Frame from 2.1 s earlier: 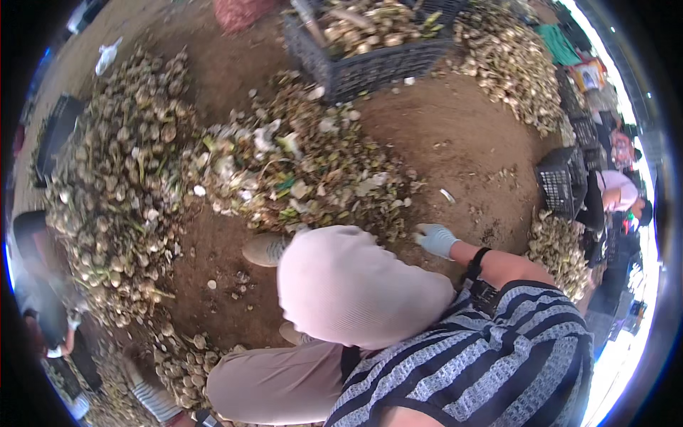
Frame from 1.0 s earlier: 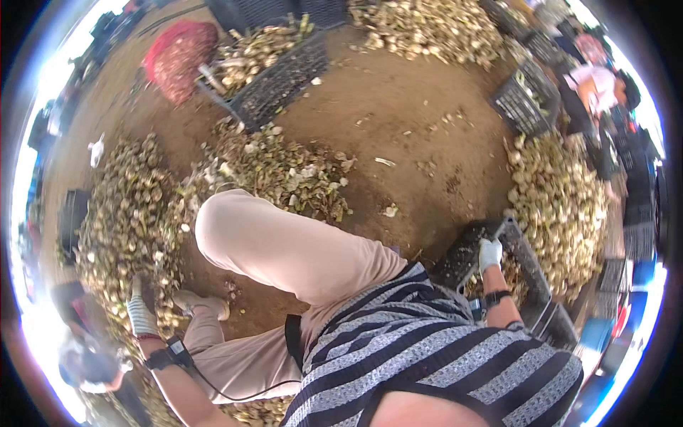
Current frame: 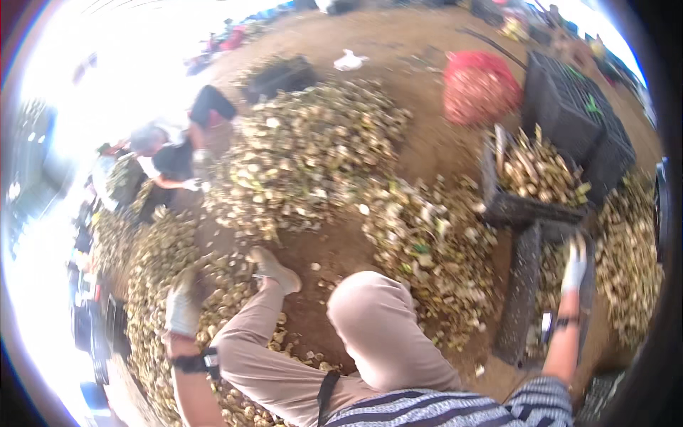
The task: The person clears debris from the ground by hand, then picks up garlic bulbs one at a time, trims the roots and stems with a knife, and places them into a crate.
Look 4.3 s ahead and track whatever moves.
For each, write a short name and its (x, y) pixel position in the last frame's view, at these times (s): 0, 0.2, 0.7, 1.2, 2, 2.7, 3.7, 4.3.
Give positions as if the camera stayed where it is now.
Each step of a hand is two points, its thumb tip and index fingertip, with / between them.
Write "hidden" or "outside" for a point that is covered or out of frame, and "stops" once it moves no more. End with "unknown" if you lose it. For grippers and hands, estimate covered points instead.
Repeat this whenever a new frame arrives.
handful of garlic skins and stems: hidden hidden hidden (419, 262) (428, 242) (530, 258) hidden hidden
handful of garlic skins and stems: hidden hidden hidden hidden hidden hidden (422, 268) (501, 255)
left hand: (200, 285)/(201, 273) (240, 243)/(249, 234) (362, 236)/(358, 220) (385, 237)/(367, 227) (421, 239)/(409, 231) (540, 238)/(527, 232) (419, 266)/(408, 277) (508, 232)/(498, 248)
right hand: (574, 245)/(576, 235) (537, 308)/(541, 300) (482, 284)/(496, 281) (483, 264)/(498, 266) (441, 250)/(451, 245) (556, 281)/(552, 266) (427, 274)/(445, 265) (521, 255)/(530, 240)

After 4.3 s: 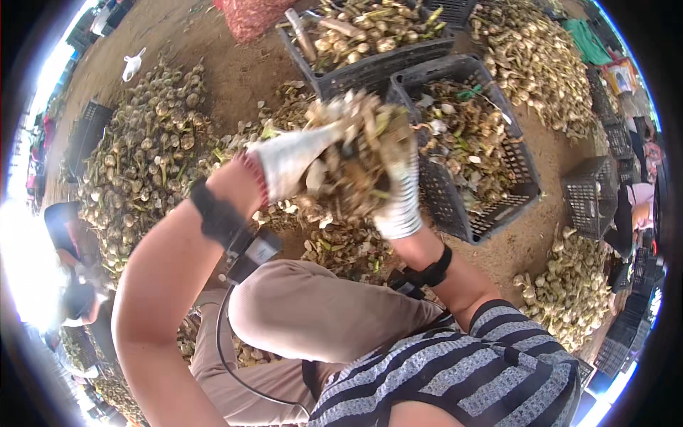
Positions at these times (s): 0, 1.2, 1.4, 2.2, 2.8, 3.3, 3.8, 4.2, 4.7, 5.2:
handful of garlic skins and stems: hidden hidden hidden hidden (241, 157) (267, 148) (273, 141) (429, 99) (457, 112) hidden
handful of garlic skins and stems: hidden hidden hidden hidden hidden hidden hidden hidden (302, 180) (288, 170)
left hand: (350, 122)/(348, 151) (152, 363)/(163, 349) (154, 367)/(165, 351) (150, 343)/(150, 322) (201, 181)/(186, 190) (249, 152)/(239, 155) (260, 130)/(253, 123) (415, 59)/(406, 49) (251, 221)/(235, 220) (279, 184)/(266, 184)
right hand: (381, 148)/(390, 111) (357, 259)/(340, 260) (310, 215)/(293, 214) (362, 191)/(381, 180) (276, 115)/(279, 95) (277, 130)/(289, 119) (297, 127)/(289, 119) (479, 86)/(460, 75) (367, 151)/(374, 134) (302, 168)/(315, 149)

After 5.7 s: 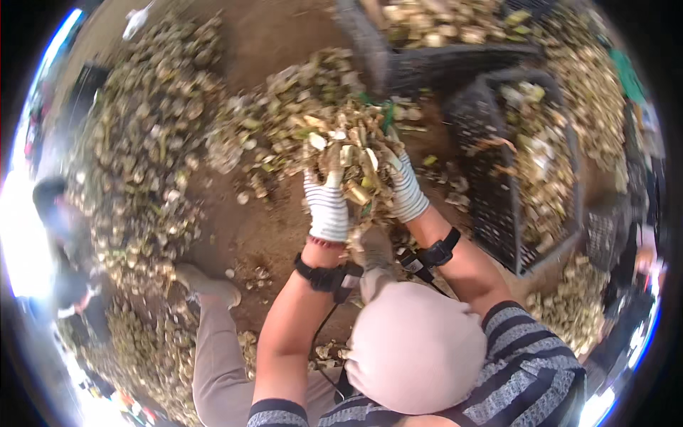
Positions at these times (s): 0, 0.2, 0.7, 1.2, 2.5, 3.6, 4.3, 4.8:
handful of garlic skins and stems: (355, 155) (477, 150) (542, 170) hidden hidden hidden hidden hidden
left hand: (331, 155)/(320, 140) (490, 154)/(471, 121) (293, 178)/(282, 163) (226, 330)/(227, 317) (193, 352)/(192, 336) (184, 360)/(188, 345) (215, 190)/(206, 182) (244, 114)/(233, 111)
right hand: (382, 148)/(373, 119) (527, 169)/(498, 134) (564, 221)/(571, 208) (384, 266)/(366, 261) (441, 188)/(460, 187) (354, 168)/(337, 154) (311, 84)/(313, 64) (250, 100)/(255, 98)

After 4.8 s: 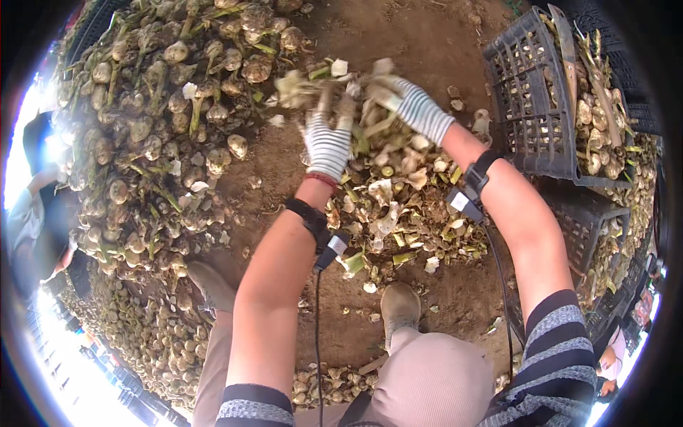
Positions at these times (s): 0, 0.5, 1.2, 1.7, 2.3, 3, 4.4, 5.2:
handful of garlic skins and stems: (368, 123) (403, 202) (424, 161) (597, 242) (596, 222) hidden hidden hidden
handful of garlic skins and stems: hidden hidden hidden hidden (445, 242) (416, 230) (581, 275) hidden
left hand: (349, 103)/(327, 88) (399, 202)/(387, 170) (436, 193)/(416, 170) (611, 308)/(615, 272) (417, 247)/(401, 220) (361, 234)/(335, 217) (550, 260)/(533, 221) unknown
right hand: (370, 92)/(365, 85) (435, 200)/(435, 171) (465, 198)/(447, 175) (615, 331)/(619, 281) (580, 230)/(594, 214) (482, 218)/(500, 199) (561, 298)/(581, 281) (556, 331)/(570, 317)

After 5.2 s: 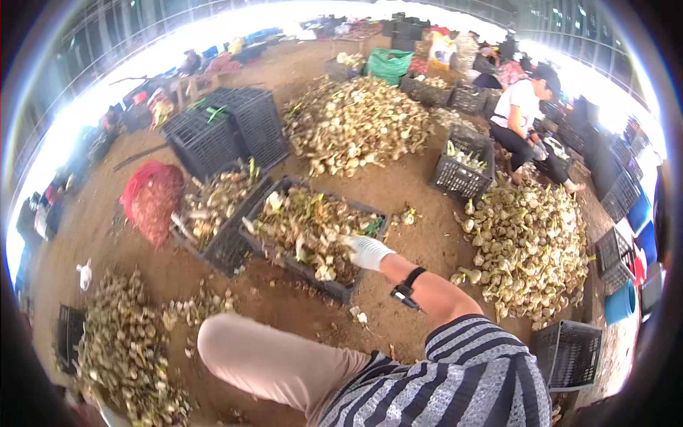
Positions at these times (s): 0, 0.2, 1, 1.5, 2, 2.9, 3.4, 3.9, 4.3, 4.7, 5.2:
left hand: (93, 368)/(95, 358) (90, 403)/(89, 391) unknown
right hand: (350, 254)/(340, 239) (388, 258)/(383, 252) (385, 254)/(378, 247) (377, 261)/(372, 255) (372, 295)/(367, 292) (327, 363)/(321, 365) (313, 382)/(314, 385) (299, 364)/(297, 362) (297, 317)/(295, 316) (266, 286)/(266, 285) (256, 306)/(257, 308)

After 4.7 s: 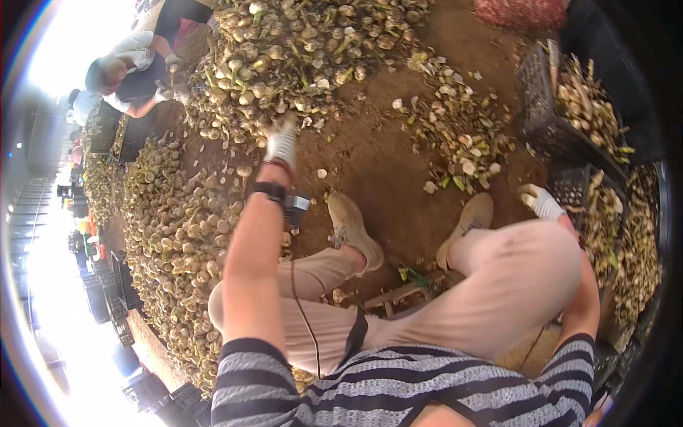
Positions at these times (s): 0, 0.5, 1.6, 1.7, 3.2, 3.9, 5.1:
handful of garlic skins and stems: hidden (455, 133) (451, 135) (452, 137) (609, 213) hidden hidden
left hand: (295, 112)/(285, 118) (338, 105)/(304, 113) (452, 110)/(454, 110) (443, 111)/(445, 109) (500, 140)/(498, 128) (463, 99)/(464, 95) (458, 135)/(454, 130)
right hand: (522, 197)/(520, 191) (497, 189)/(492, 186) (474, 114)/(473, 109) (474, 121)/(476, 114) (598, 213)/(604, 207) (471, 99)/(471, 94) (468, 138)/(466, 130)

